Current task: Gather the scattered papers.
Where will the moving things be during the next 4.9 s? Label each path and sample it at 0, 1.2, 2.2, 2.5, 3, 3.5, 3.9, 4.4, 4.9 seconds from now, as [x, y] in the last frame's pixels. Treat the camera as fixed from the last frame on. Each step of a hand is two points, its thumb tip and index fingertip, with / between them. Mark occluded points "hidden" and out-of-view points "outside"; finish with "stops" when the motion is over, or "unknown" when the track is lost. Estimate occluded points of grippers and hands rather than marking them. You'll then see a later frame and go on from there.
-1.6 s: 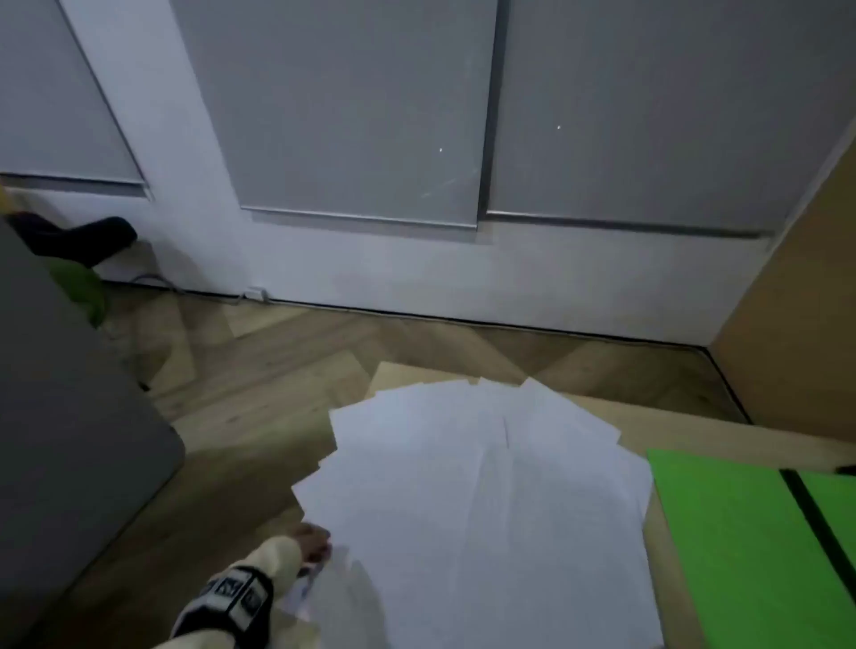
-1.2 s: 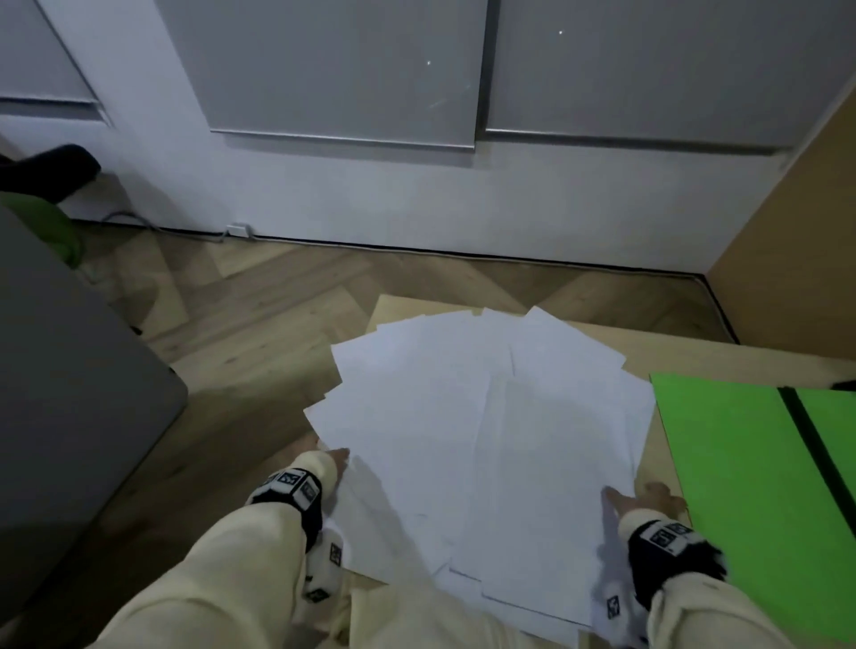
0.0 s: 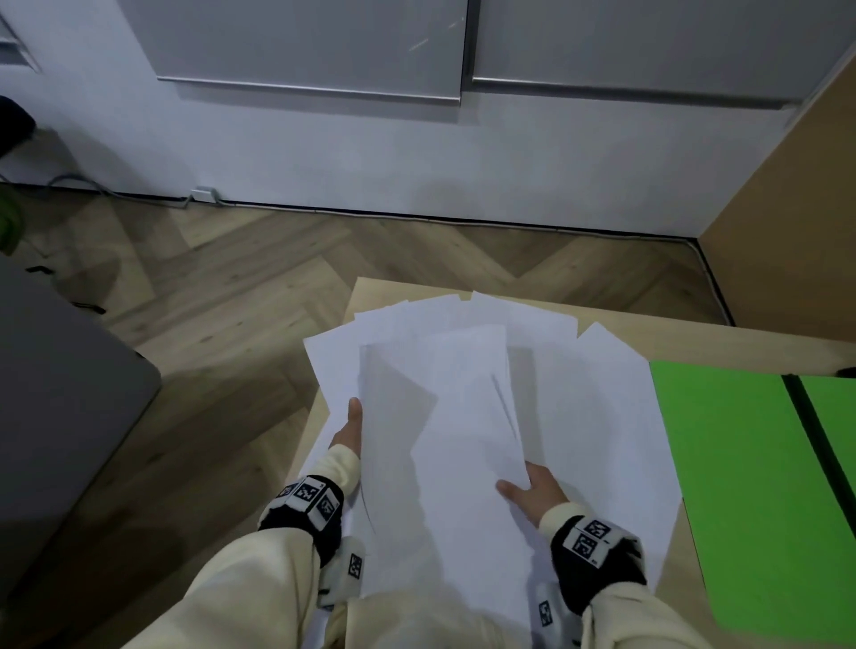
stack of white papers: [448, 462] [478, 455] [460, 467] [448, 463] [440, 458] [457, 451] [462, 456] [457, 468] [457, 461]
left hand: [353, 398]/[364, 425] [354, 444]/[351, 466] [354, 468]/[347, 458] [373, 453]/[358, 452] [389, 442]/[353, 422] [373, 430]/[355, 437] [375, 405]/[358, 432] [403, 493]/[373, 474] [422, 468]/[392, 452]
right hand: [498, 479]/[500, 459] [569, 482]/[589, 479] [569, 479]/[627, 480] [557, 482]/[566, 477] [521, 445]/[532, 439] [520, 471]/[536, 468] [523, 483]/[518, 457] [514, 453]/[537, 455] [501, 452]/[519, 452]

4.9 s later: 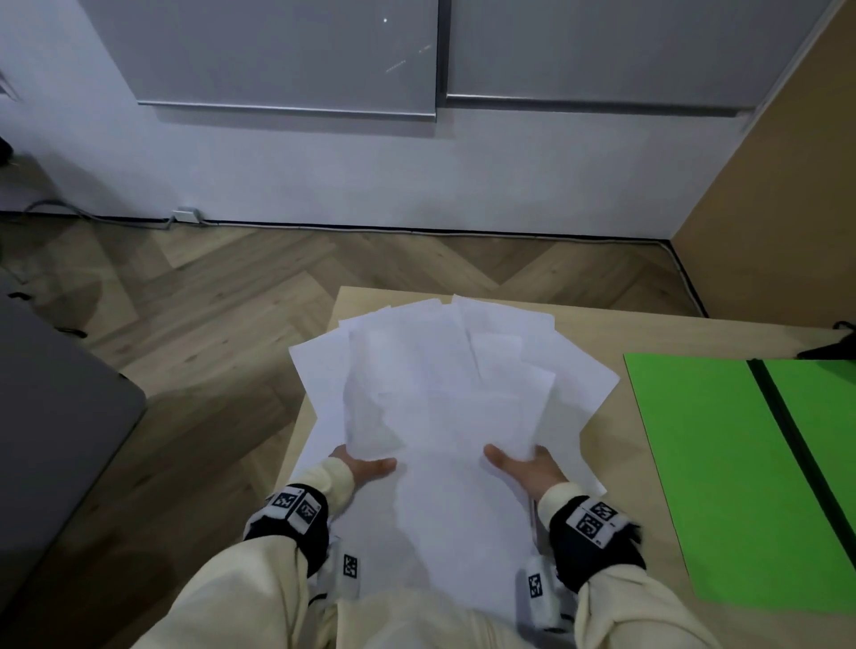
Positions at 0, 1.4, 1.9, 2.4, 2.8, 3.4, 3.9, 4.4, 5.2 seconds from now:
stack of white papers: [441, 455] [428, 457] [427, 462] [431, 450] [431, 459] [446, 460] [464, 456] [476, 461] [465, 470]
left hand: [408, 463]/[379, 452] [351, 465]/[321, 451] unknown
right hand: [483, 443]/[502, 444] [551, 440]/[557, 442] [552, 444]/[542, 445] [565, 455]/[581, 446] [512, 470]/[519, 491] [542, 482]/[538, 476] [591, 486]/[578, 480] [529, 452]/[566, 442] [543, 472]/[585, 466]

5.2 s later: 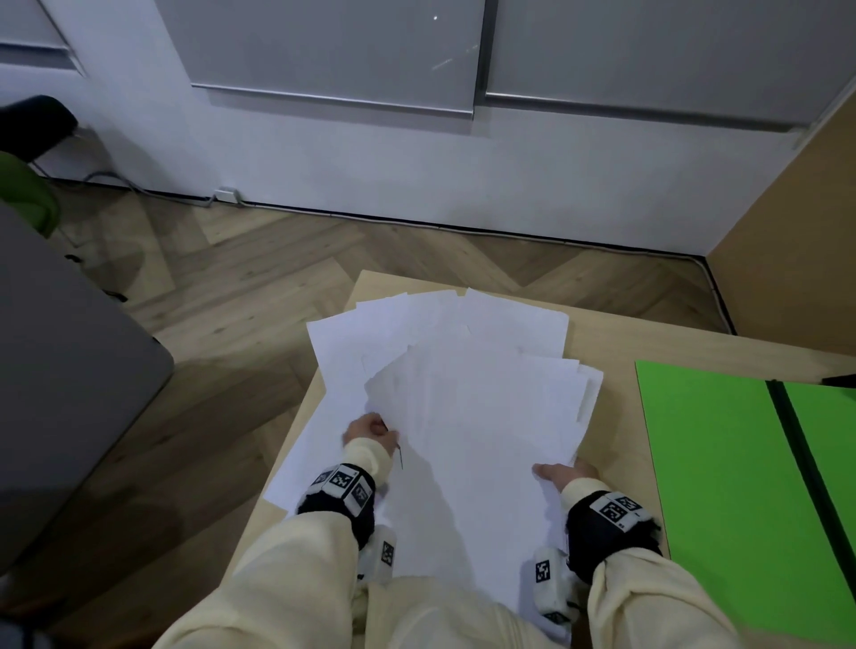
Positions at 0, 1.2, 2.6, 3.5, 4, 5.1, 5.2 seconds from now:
stack of white papers: [461, 455] [474, 447] [506, 453] [464, 438] [455, 428] [435, 434] [431, 433]
left hand: [389, 435]/[392, 429] [349, 440]/[331, 444] [363, 227]/[363, 215] [382, 399]/[370, 390] [366, 407]/[349, 395] [367, 413]/[367, 411] [354, 416]/[363, 416]
right hand: [539, 466]/[583, 466] [578, 477]/[605, 479] [567, 456]/[585, 465] [532, 424]/[577, 434] [518, 439]/[561, 440] [494, 435]/[544, 425] [492, 432]/[540, 428]

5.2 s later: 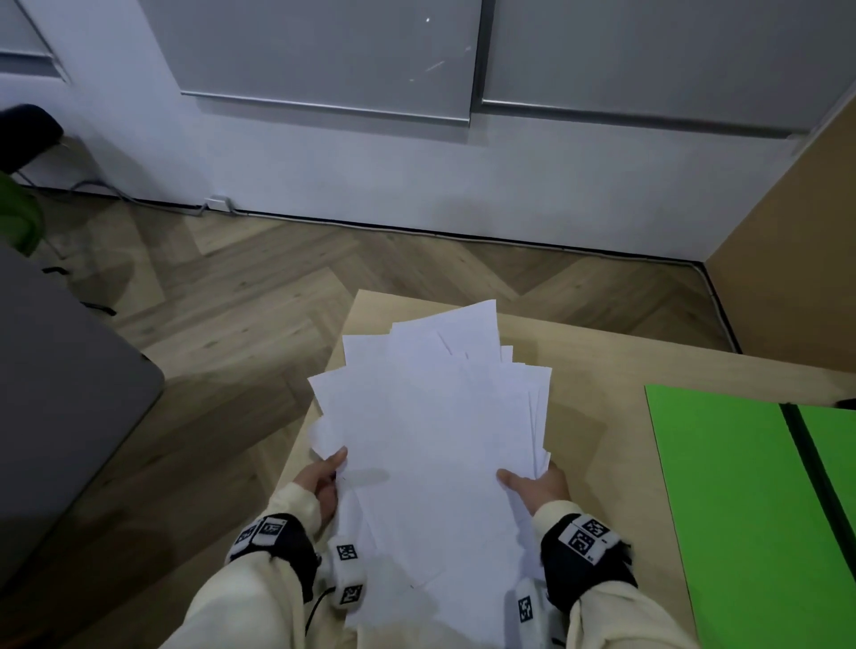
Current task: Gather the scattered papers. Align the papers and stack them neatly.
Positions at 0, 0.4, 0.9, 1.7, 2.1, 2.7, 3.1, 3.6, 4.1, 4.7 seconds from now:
stack of white papers: [435, 468] [441, 471] [459, 476] [536, 296] [526, 332] [504, 383] [499, 392] [507, 382] [518, 424] [509, 409]
left hand: [352, 453]/[362, 451] [389, 475]/[354, 450] [396, 477]/[361, 453] [433, 407]/[422, 353] [437, 381]/[422, 355] [418, 404]/[395, 357] [418, 425]/[400, 375] [378, 277]/[401, 288] [439, 297]/[432, 328] [385, 353]/[384, 334]
right hand: [499, 468]/[549, 460] [489, 468]/[539, 461] [507, 497]/[548, 490] [617, 419]/[617, 384] [616, 402]/[628, 387] [610, 435]/[627, 398] [588, 415]/[599, 377] [571, 411]/[582, 373] [575, 425]/[586, 390] [592, 404]/[602, 394]

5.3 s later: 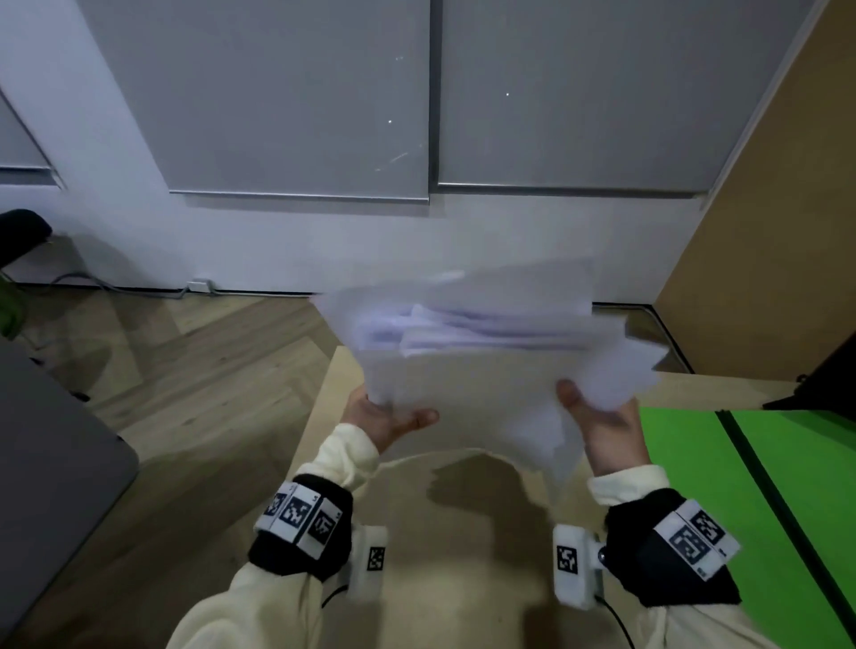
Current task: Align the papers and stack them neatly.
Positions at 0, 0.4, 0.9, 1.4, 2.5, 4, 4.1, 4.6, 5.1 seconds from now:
stack of white papers: [488, 375] [480, 398] [459, 409] [474, 402] [476, 407] [456, 409] [460, 385] [451, 446] [451, 445]
left hand: [438, 423]/[418, 384] [453, 409]/[420, 373] [390, 334]/[364, 363] [443, 362]/[417, 355] [402, 349]/[414, 362] [336, 376]/[337, 361] [341, 380]/[337, 375] [377, 446]/[375, 432] [363, 404]/[354, 419]
right hand: [555, 379]/[569, 369] [518, 403]/[531, 377] [512, 406]/[519, 389] [537, 363]/[545, 348] [544, 398]/[550, 390] [541, 431]/[544, 418] [552, 409]/[560, 395] [544, 419]/[551, 416] [568, 419]/[555, 415]

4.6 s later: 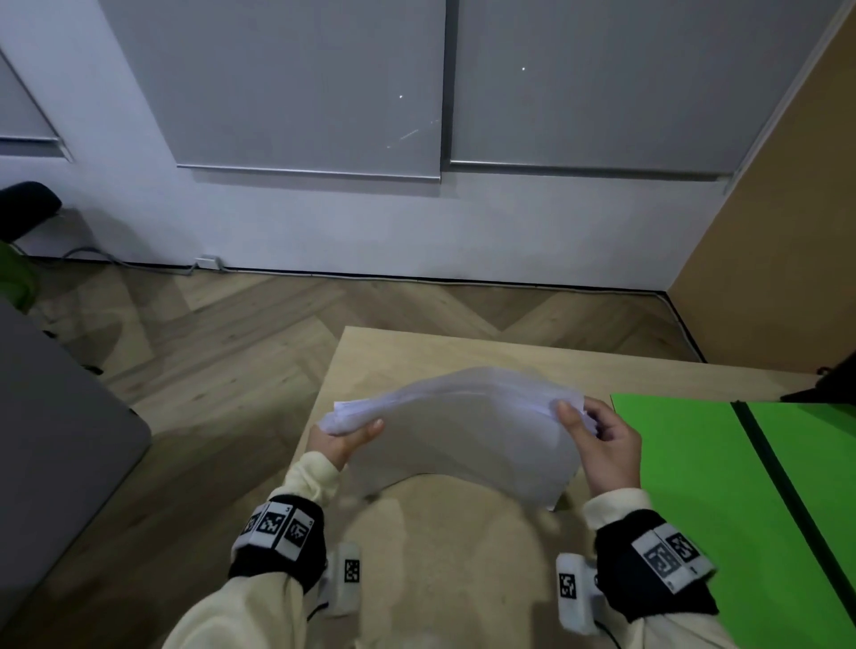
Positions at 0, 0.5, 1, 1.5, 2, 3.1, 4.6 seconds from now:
stack of white papers: [461, 431] [462, 429] [460, 430] [464, 444] [466, 433] [471, 435] [508, 394]
left hand: [386, 429]/[384, 414] [372, 386]/[363, 400] [380, 390]/[369, 409] [395, 428]/[386, 408] [387, 396]/[381, 398] [483, 396]/[462, 390] [461, 376]/[450, 357]
right hand: [558, 406]/[565, 404] [585, 407]/[570, 403] [540, 445]/[551, 411] [546, 443]/[555, 429] [568, 409]/[561, 415] [532, 391]/[532, 385] [562, 364]/[562, 371]

